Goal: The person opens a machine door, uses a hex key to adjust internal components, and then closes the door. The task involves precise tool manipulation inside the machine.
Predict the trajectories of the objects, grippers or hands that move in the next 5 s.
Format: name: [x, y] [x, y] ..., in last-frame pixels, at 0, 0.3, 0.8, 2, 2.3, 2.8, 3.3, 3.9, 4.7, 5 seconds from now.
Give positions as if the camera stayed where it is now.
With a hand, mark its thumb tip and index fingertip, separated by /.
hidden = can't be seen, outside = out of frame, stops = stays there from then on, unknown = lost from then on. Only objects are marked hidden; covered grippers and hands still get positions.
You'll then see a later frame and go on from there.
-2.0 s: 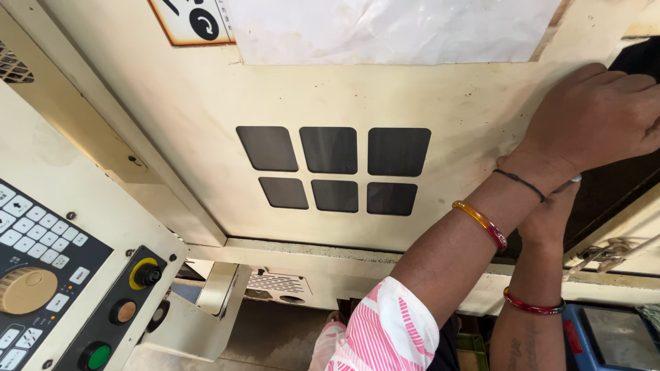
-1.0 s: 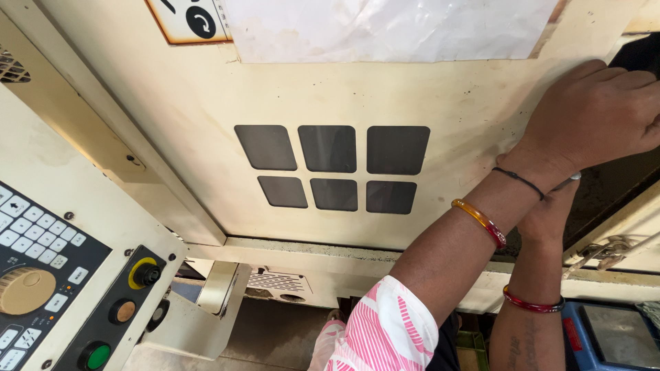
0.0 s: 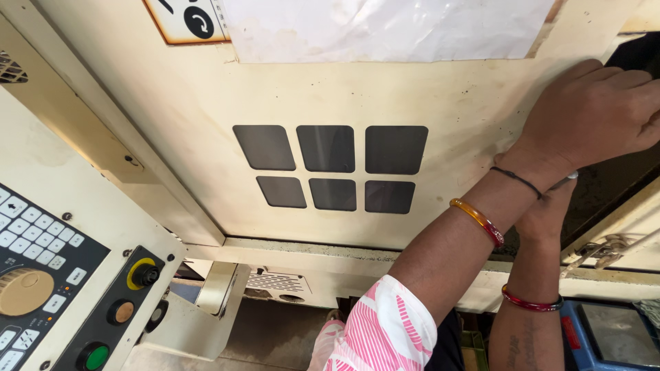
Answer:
cream sliding machine door: [332, 106] [333, 106] [333, 108] [323, 98] [323, 77] [294, 46] [237, 33] [255, 55] [332, 129] [339, 131]
short steel rod: [564, 180] [565, 181] [568, 182] [573, 223] [468, 186] [404, 141] [386, 120] [396, 132] [407, 111] [410, 112]
short steel rod: hidden hidden hidden hidden hidden [371, 109] [374, 106] [398, 110] [378, 163] [380, 167]
left hand: outside/[636, 108] outside/[636, 108] outside/[641, 109] [604, 95]/[576, 119] [504, 66]/[477, 111] [354, 62]/[334, 116] [281, 62]/[276, 125] [293, 71]/[282, 131] [319, 105]/[293, 155] [330, 108]/[306, 160]
right hand: [498, 168]/[509, 165] [500, 167]/[508, 166] [500, 167]/[508, 166] [525, 170]/[493, 201] [477, 160]/[458, 166] [394, 118]/[416, 126] [386, 98]/[402, 103] [403, 108]/[424, 101] [390, 129]/[406, 112] [388, 133]/[406, 114]

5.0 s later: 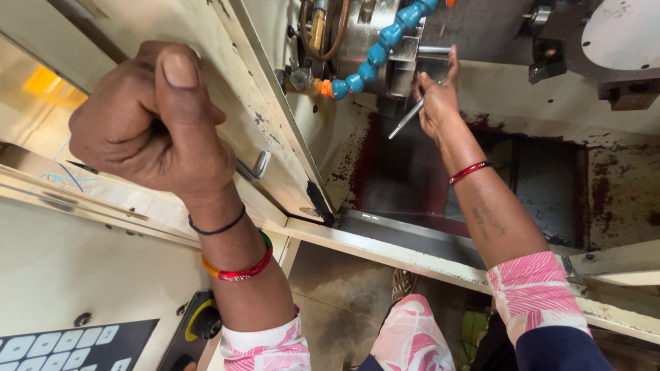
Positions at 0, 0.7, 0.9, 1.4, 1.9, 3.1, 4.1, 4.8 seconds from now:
cream sliding machine door: [222, 88] [122, 13] outside [394, 48] [556, 115] [290, 135] [328, 139] [328, 138]
short steel rod: [408, 117] [410, 145] [392, 154] hidden hidden outside outside outside
left hand: [168, 56]/[187, 123] [128, 42]/[156, 123] [108, 15]/[159, 84] outside/[531, 78] outside unknown
right hand: [423, 75]/[453, 50] [415, 87]/[423, 75] [380, 143]/[381, 128] [303, 258]/[297, 235] [268, 284]/[238, 262] outside outside outside

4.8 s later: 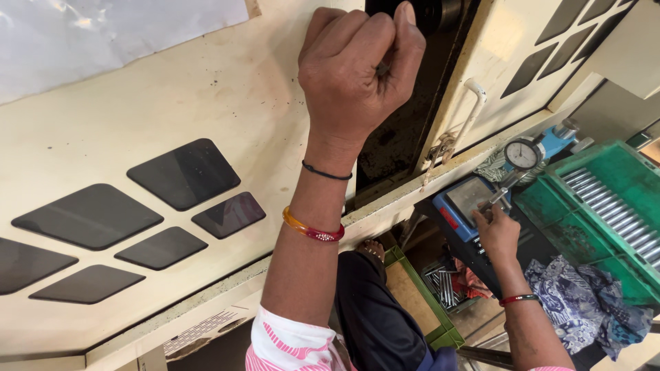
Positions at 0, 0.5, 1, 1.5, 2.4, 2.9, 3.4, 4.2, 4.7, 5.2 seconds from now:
cream sliding machine door: [111, 139] [111, 141] [111, 140] [111, 141] [172, 122] [190, 117] [186, 119] [164, 118] [167, 119] [181, 122]
short steel rod: [495, 199] [495, 191] [495, 189] [495, 188] [606, 183] hidden hidden hidden hidden hidden
blue patterned cloth: [585, 302] [585, 302] [585, 302] [585, 302] [585, 302] [585, 302] [585, 302] [586, 313] [570, 325] [631, 318]
right hand: [475, 213]/[483, 206] [477, 204]/[486, 200] [478, 200]/[486, 195] [478, 199]/[488, 194] [586, 180]/[594, 181] outside [652, 243]/outside [525, 285]/[556, 278] [585, 276]/[579, 295] outside

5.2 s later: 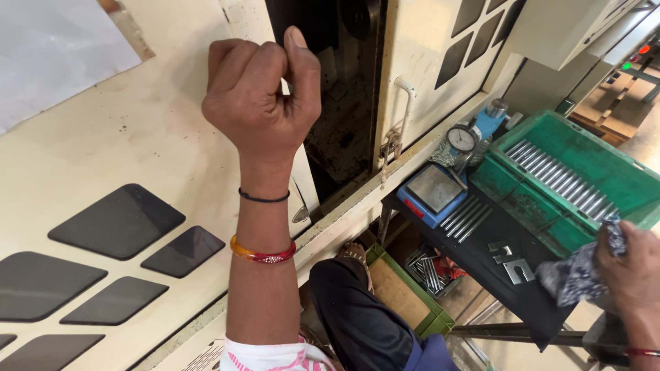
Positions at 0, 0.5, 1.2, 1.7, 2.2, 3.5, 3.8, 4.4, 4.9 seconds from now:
cream sliding machine door: [80, 175] [91, 168] [74, 172] [78, 171] [82, 170] [78, 173] [77, 174] [80, 175] [65, 182]
blue patterned cloth: [583, 270] [590, 291] [583, 290] stops
small steel snap gauge: [500, 251] [500, 251] [500, 251] [480, 243] [478, 242] [478, 242] [478, 242] [478, 242] hidden
wide steel snap gauge: [519, 271] [519, 271] hidden hidden [513, 268] [494, 248] [490, 247] [488, 245] [483, 240]
right hand: [611, 240]/[618, 232] [535, 266]/[561, 263] [490, 259]/[513, 257] [483, 240]/[492, 231] [508, 272]/[522, 256] [494, 265]/[499, 238] [488, 262]/[497, 237] [487, 263]/[494, 235] [475, 255]/[494, 229]

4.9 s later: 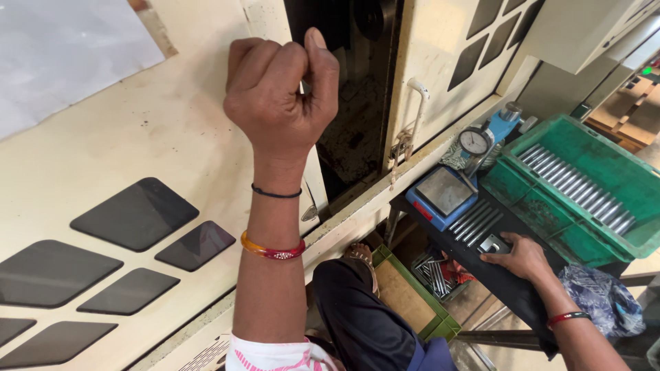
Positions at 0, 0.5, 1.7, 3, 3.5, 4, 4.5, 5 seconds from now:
cream sliding machine door: [91, 167] [96, 162] [77, 164] [61, 159] [7, 220] [22, 214] [9, 218] [9, 225]
short steel rod: hidden hidden [468, 230] [311, 78] [301, 86] [300, 82] [308, 86] [300, 95]
left hand: [310, 29]/[306, 83] [312, 24]/[308, 79] [315, 28]/[309, 80] [317, 130]/[270, 105] [324, 127]/[275, 97] [321, 127]/[275, 96] [316, 128]/[278, 97] [321, 132]/[271, 99]
right hand: [485, 260]/[506, 234] [478, 247]/[506, 209] [460, 234]/[490, 214] [257, 56]/[244, 103] [267, 71]/[251, 112] [280, 60]/[258, 98] [293, 58]/[267, 104] [278, 71]/[252, 108]

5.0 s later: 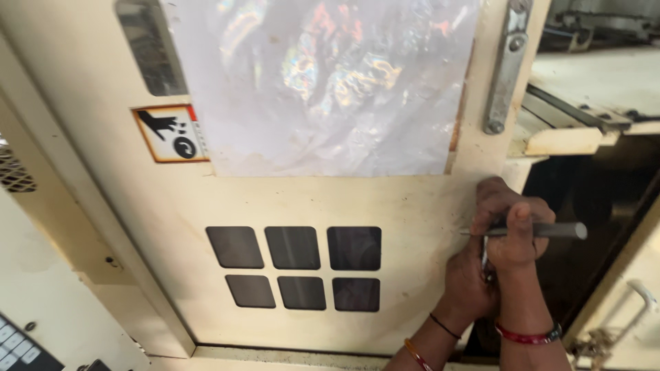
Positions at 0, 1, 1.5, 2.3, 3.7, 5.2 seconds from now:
short steel rod: [528, 230] [528, 224] [528, 225] [522, 228] [527, 229] [512, 230]
left hand: [508, 266]/[481, 220] [503, 257]/[485, 220] [502, 255]/[486, 218] [502, 258]/[485, 222] [498, 256]/[480, 221] [505, 266]/[487, 229]

